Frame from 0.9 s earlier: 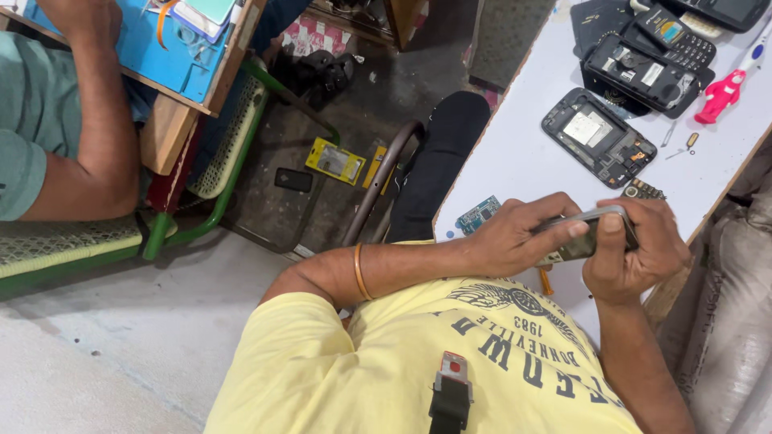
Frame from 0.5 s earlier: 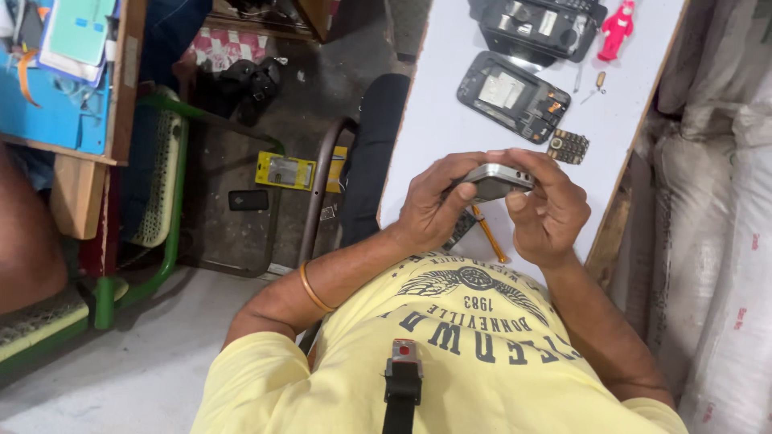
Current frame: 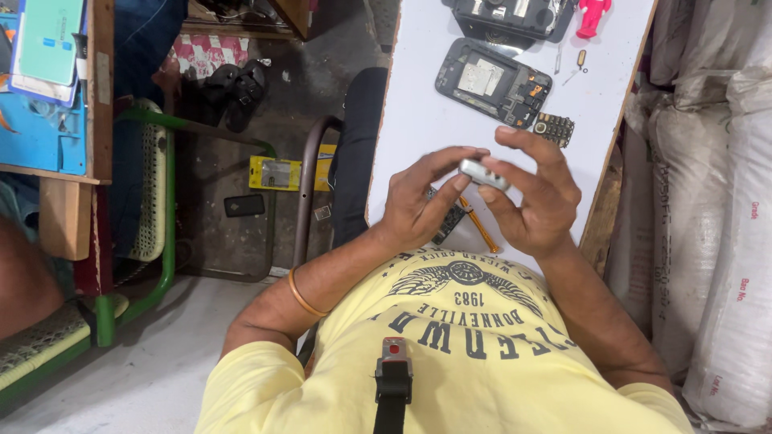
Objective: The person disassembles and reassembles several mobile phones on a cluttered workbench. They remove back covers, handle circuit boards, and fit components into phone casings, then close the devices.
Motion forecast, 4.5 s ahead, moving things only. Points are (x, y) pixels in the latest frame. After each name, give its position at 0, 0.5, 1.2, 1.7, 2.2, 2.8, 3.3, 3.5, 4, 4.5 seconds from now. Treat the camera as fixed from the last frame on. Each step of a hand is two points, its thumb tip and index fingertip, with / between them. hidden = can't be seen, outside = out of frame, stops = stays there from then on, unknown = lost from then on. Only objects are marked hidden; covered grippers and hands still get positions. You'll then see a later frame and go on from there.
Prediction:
silver-white feature phone: (484, 176) (470, 154) (443, 145) (457, 141) (459, 149) (454, 149) (457, 151) (463, 153) (484, 201) (498, 207)
left hand: (459, 178)/(465, 147) (432, 139)/(436, 108) (413, 126)/(441, 108) (434, 135)/(452, 117) (446, 145)/(455, 116) (437, 139)/(453, 115) (437, 135)/(438, 93) (442, 142)/(446, 105) (441, 214)/(448, 178) (458, 229)/(459, 203)
right hand: (475, 190)/(492, 155) (472, 174)/(480, 147) (477, 168)/(477, 139) (468, 174)/(479, 149) (455, 182)/(471, 158) (451, 185)/(473, 158) (455, 198)/(477, 176) (465, 193)/(482, 177) (529, 225)/(539, 200) (545, 224)/(545, 197)

